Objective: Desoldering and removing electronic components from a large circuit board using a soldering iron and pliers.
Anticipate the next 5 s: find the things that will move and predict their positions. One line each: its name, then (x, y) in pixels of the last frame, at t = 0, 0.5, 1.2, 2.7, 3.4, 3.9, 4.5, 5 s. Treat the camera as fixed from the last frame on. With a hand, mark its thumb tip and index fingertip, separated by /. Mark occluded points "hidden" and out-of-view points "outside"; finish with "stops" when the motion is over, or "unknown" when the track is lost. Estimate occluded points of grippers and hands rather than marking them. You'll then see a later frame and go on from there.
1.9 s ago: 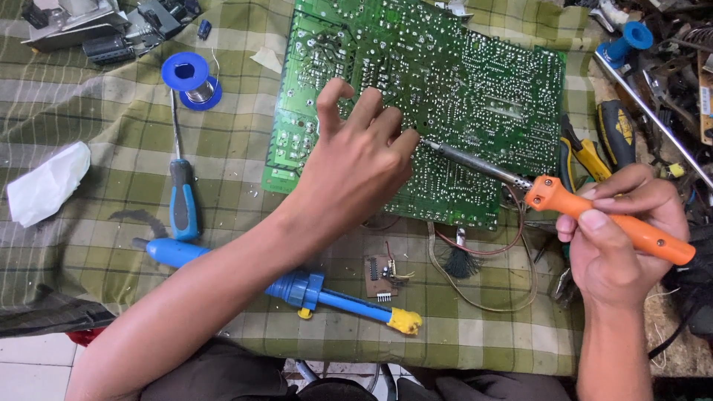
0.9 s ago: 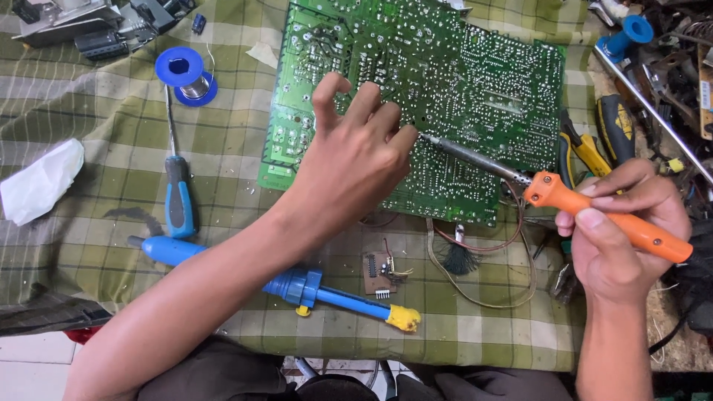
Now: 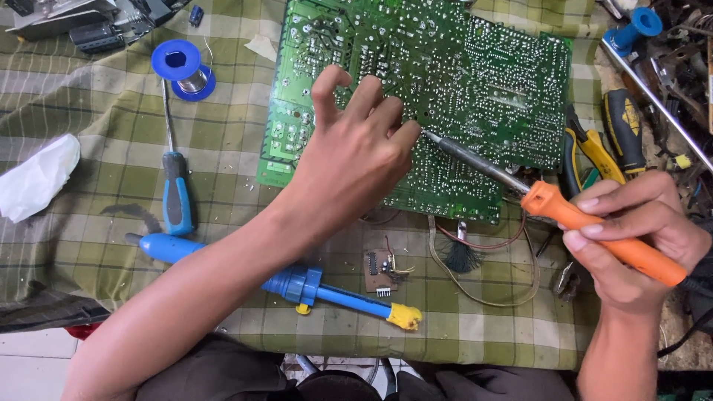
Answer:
left hand: (395, 140)/(386, 146) (395, 135)/(385, 148) (393, 139)/(385, 145) (389, 147)/(396, 138) (386, 138)/(385, 144) (389, 139)/(386, 146) (390, 136)/(389, 141) (395, 141)/(401, 141)

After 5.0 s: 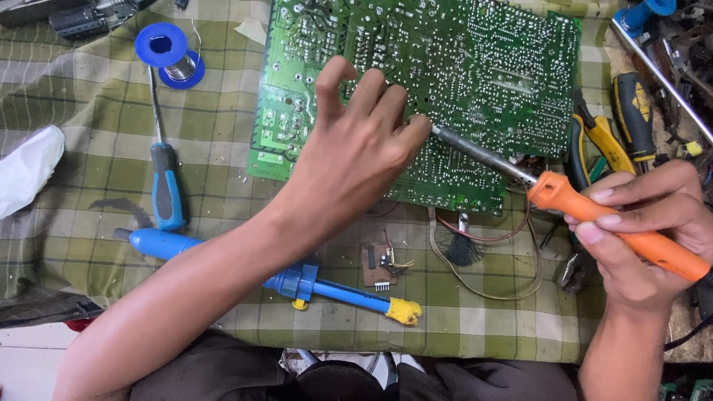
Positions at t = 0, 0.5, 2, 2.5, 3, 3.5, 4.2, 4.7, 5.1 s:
orange-handled soldering iron: (559, 195) (559, 193) (560, 193) (572, 188) (652, 160) outside outside outside outside
left hand: (393, 129)/(400, 129) (392, 121)/(397, 128) (394, 124)/(393, 132) (394, 126)/(395, 127) (387, 127)/(406, 114) (374, 97)/(401, 97) (395, 139)/(387, 129) (400, 137)/(380, 135) (401, 159)/(387, 126)
right hand: (585, 220)/(611, 225) (584, 219)/(612, 224) (588, 221)/(614, 225) (607, 223)/(621, 205) (681, 204)/(687, 191) outside outside outside outside

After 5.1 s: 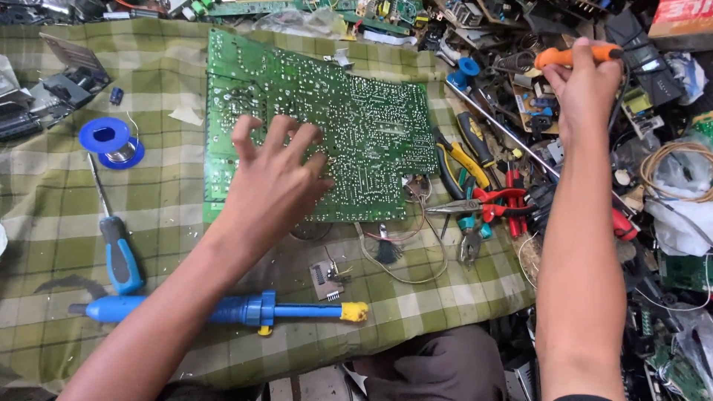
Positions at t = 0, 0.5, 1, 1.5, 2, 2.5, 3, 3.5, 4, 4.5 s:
orange-handled soldering iron: (551, 59) (534, 72) stops
left hand: (326, 188)/(311, 166) (294, 176)/(318, 164) (297, 178)/(323, 168) (293, 177)/(319, 168) (296, 182)/(316, 171) (302, 178)/(315, 169) (302, 171)/(311, 169) (300, 175)/(314, 168) (304, 169)/(310, 170) (315, 178)/(314, 177)
right hand: (584, 43)/(582, 45) (513, 100)/(530, 88) (441, 151)/(438, 143) (439, 153)/(437, 149) (439, 158)/(436, 153) (440, 175)/(438, 174) (439, 182)/(446, 170) (444, 178)/(445, 164) (449, 174)/(450, 162) (464, 150)/(464, 139)

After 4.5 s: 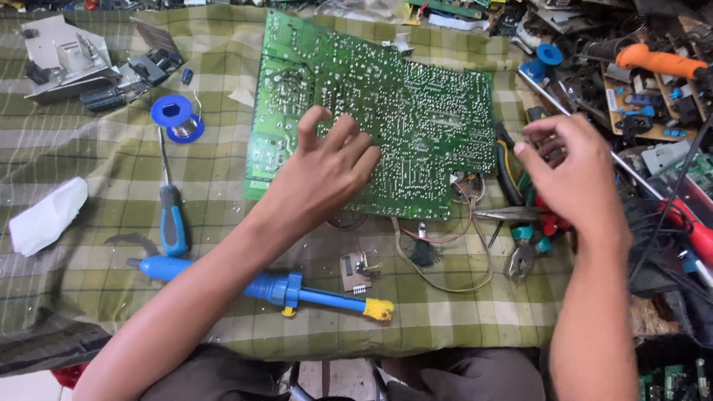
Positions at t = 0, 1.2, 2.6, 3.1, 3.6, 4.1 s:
orange-handled soldering iron: (637, 57) (615, 95) (481, 177) stops
right hand: (524, 146)/(526, 133) (628, 112)/(611, 98) (508, 186)/(520, 187) stops

